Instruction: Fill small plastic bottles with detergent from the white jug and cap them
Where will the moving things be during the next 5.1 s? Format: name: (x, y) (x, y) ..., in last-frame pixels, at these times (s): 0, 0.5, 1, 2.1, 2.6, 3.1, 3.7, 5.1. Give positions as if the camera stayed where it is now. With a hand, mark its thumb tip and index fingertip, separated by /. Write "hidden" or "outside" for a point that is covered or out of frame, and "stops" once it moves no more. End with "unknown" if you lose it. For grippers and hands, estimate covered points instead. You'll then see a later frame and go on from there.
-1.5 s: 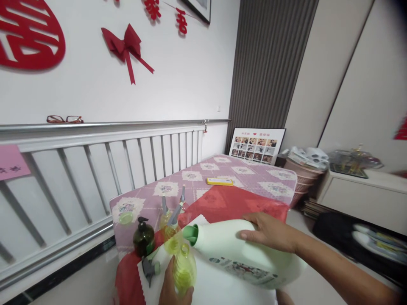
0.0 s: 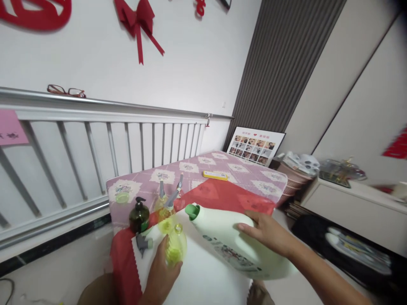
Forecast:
white detergent jug: (240, 244) (239, 241) (238, 240) (240, 241) (241, 241) (241, 238) (241, 237) (239, 232)
right hand: (234, 223)/(241, 229) (230, 220)/(240, 224) (226, 220)/(238, 223) (224, 222)/(237, 222) (224, 221)/(237, 222) (223, 221)/(235, 221) stops

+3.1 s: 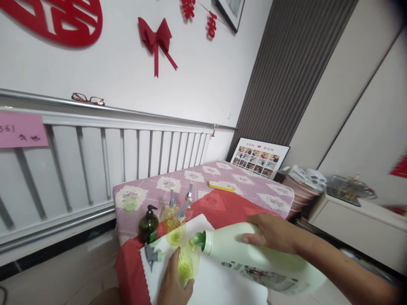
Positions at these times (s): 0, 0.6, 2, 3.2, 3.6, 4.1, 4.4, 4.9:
white detergent jug: (261, 258) (260, 256) (258, 250) stops

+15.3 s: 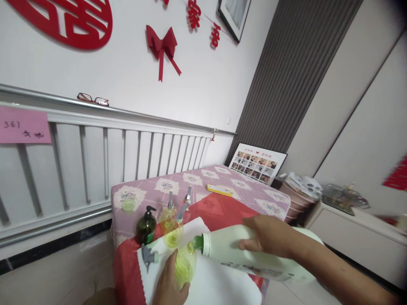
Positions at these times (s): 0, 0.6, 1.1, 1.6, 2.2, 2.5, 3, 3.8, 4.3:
white detergent jug: (257, 252) (258, 253) (258, 252) (258, 253) (258, 254) (257, 253) (257, 253) (245, 240) (219, 236)
right hand: (241, 243)/(248, 239) (241, 243)/(248, 238) (241, 243)/(249, 239) (242, 244)/(250, 240) (242, 244)/(251, 239) (242, 244)/(251, 240) (241, 244)/(251, 239) (252, 216)/(261, 231) (230, 237)/(228, 240)

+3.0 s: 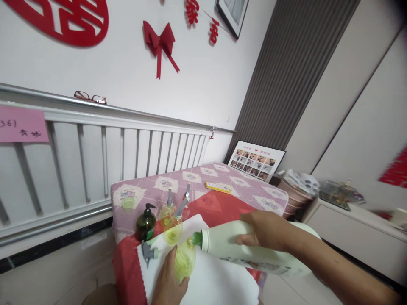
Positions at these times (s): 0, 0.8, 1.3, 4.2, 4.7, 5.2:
white detergent jug: (254, 247) (244, 234) (219, 232) (217, 227) stops
gray trigger spray head: (149, 252) (149, 252) (149, 252) hidden (230, 251) (224, 209)
right hand: (239, 239)/(248, 234) (249, 212)/(259, 227) (228, 233)/(226, 236) unknown

